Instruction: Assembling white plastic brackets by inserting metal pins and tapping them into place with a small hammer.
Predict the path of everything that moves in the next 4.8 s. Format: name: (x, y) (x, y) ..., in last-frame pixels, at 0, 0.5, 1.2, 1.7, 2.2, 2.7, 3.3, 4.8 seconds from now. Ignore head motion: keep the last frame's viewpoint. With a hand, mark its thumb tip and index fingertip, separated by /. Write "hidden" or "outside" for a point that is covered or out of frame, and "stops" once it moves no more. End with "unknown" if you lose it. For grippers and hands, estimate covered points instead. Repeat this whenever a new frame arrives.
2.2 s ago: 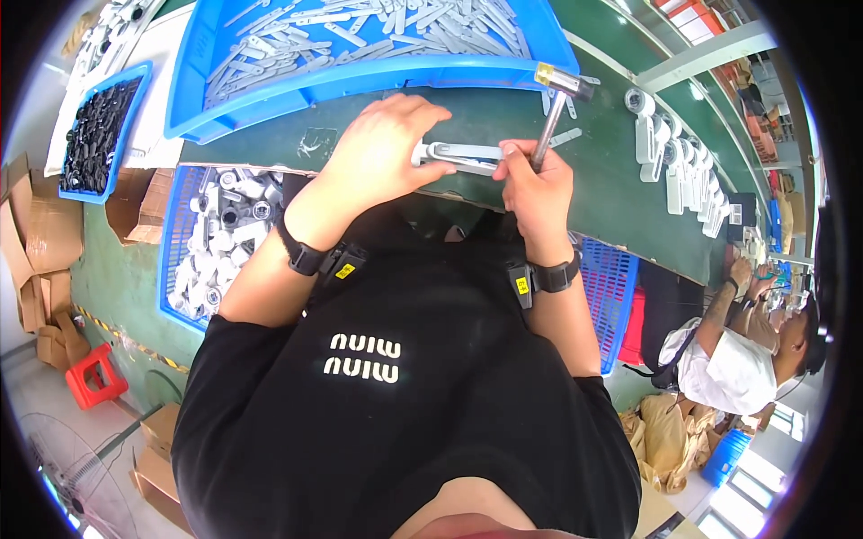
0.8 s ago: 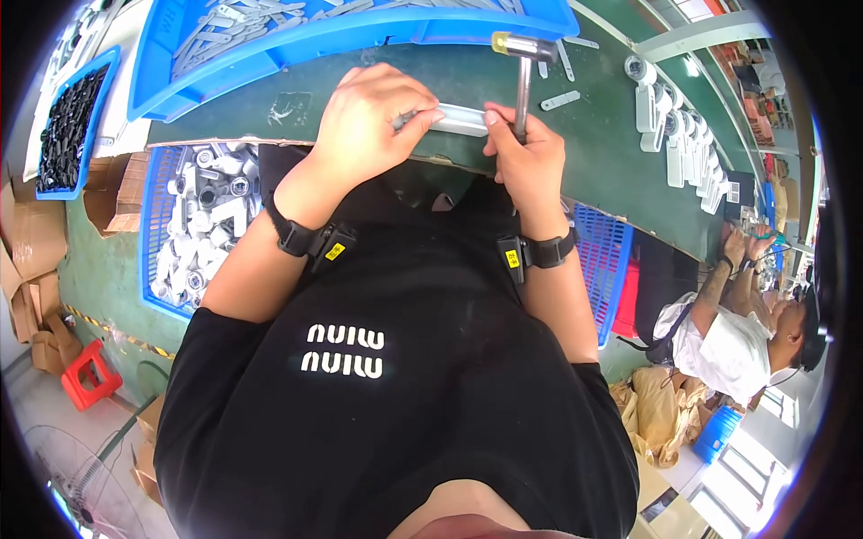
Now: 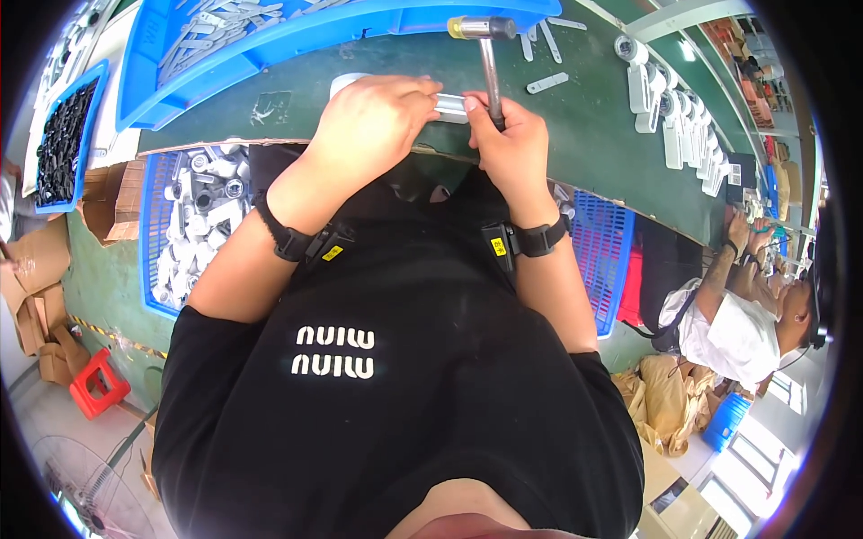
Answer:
small hammer with yellow and black tips: (489, 65) (551, 89) (532, 120) (527, 116) (565, 123) (507, 114) (536, 105) (443, 93)
white plastic bracket: (440, 106) (442, 108) (413, 100) (424, 96) (466, 104) (453, 104) (464, 103) (441, 94)
left hand: (429, 113)/(431, 101) (433, 112)/(429, 106) (440, 125)/(430, 120) (420, 136)/(439, 127) (407, 111)/(415, 100) (402, 111)/(413, 102) (404, 109)/(413, 100) (390, 103)/(392, 72)
right hand: (466, 102)/(465, 105) (541, 148)/(547, 97) (544, 170)/(559, 129) (522, 167)/(528, 127) (542, 175)/(557, 126) (519, 173)/(522, 125) (523, 173)/(530, 124) (470, 146)/(467, 94)

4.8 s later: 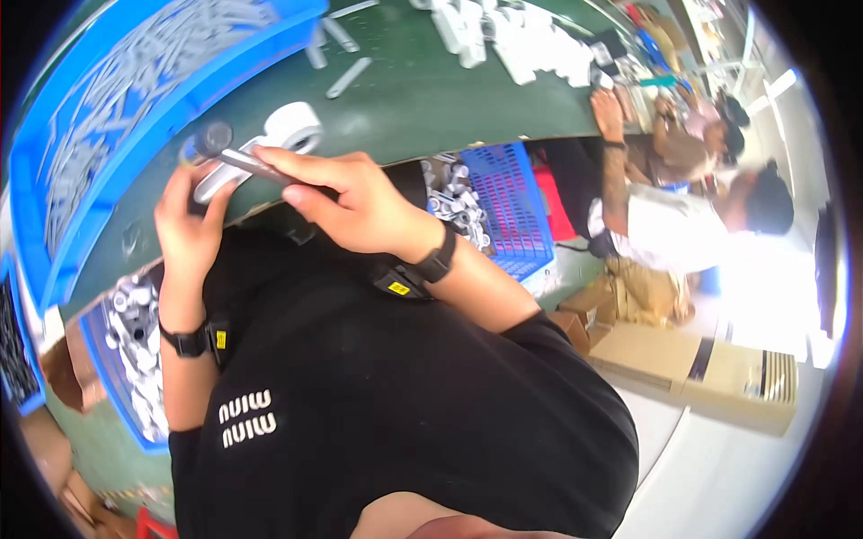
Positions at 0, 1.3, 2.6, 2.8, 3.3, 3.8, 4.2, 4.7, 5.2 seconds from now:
small hammer with yellow and black tips: (243, 159) (363, 63) (378, 73) (372, 72) (498, 10) (486, 19) (463, 25) (381, 94) (294, 107)
white plastic bracket: (447, 17) (447, 17) (447, 17) (447, 17) (447, 17) (467, 12) (444, 17) (285, 153) (243, 165)
left hand: (225, 181)/(211, 155) (101, 478)/(200, 446) (114, 518)/(107, 493) (126, 528)/(112, 497) (138, 524)/(94, 456) (87, 324)/(94, 301) (80, 211)/(86, 194) (97, 130)/(97, 124) (89, 134)/(93, 123)
right hand: (291, 189)/(262, 148) (362, 111)/(360, 71) (370, 123)/(370, 85) (368, 120)/(367, 85) (483, 39)/(496, 33) (432, 34)/(445, 30) (466, 43)/(480, 36) (361, 146)/(350, 120) (310, 148)/(301, 124)

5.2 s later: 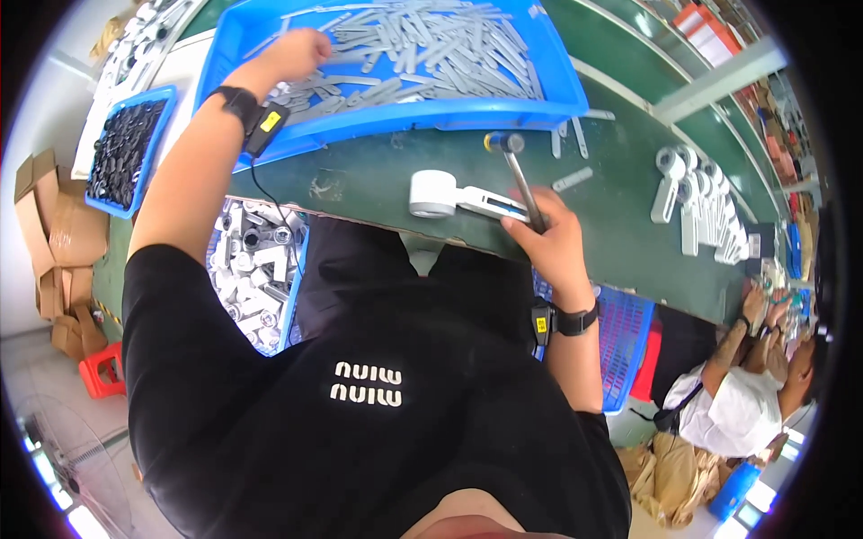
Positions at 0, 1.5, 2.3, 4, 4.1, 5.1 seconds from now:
small hammer with yellow and black tips: (518, 175) (545, 186) (535, 184) (565, 235) (562, 235) (552, 197)
white plastic bracket: (461, 198) (492, 211) (502, 211) (500, 178) (501, 179) (494, 181)
flat gray insert strip: (328, 50) (504, 210) (510, 210) (483, 183) (481, 177) (473, 180)
left hand: (317, 60)/(324, 53) (480, 209)/(479, 202) (478, 215)/(490, 203) (469, 202)/(491, 189) (466, 201)/(484, 186) (465, 194)/(465, 170)
right hand: (512, 217)/(515, 193) (530, 212)/(530, 211) (525, 216)/(527, 213) (568, 274)/(571, 238) (565, 275)/(567, 239) (548, 251)/(549, 209)

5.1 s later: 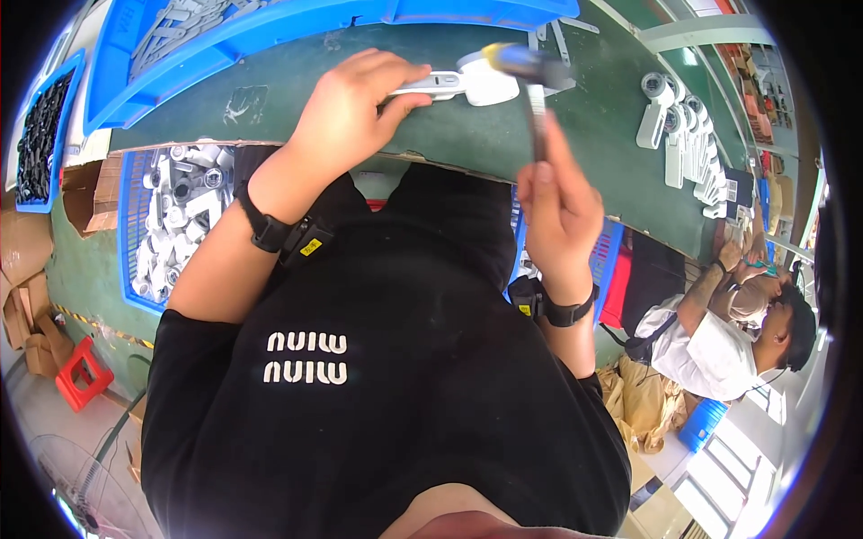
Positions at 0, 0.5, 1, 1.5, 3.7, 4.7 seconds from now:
small hammer with yellow and black tips: (537, 102) (459, 104) (558, 111) (549, 98) (593, 112) (575, 83)
white plastic bracket: (458, 84) (454, 84) (463, 80) (407, 56) (389, 92) (426, 95)
flat gray insert strip: (431, 81) (402, 86) (420, 81) hidden hidden hidden
flat gray insert strip: hidden hidden hidden hidden outside (507, 101)
left hand: (421, 98)/(421, 69) (427, 102)/(406, 51) (417, 105)/(413, 69) (438, 60)/(453, 17) outside (422, 103)/(425, 84)
right hand: (531, 167)/(533, 117) (506, 158)/(500, 108) (538, 171)/(538, 119) (552, 139)/(542, 100) (552, 140)/(539, 119) (550, 99)/(536, 99)

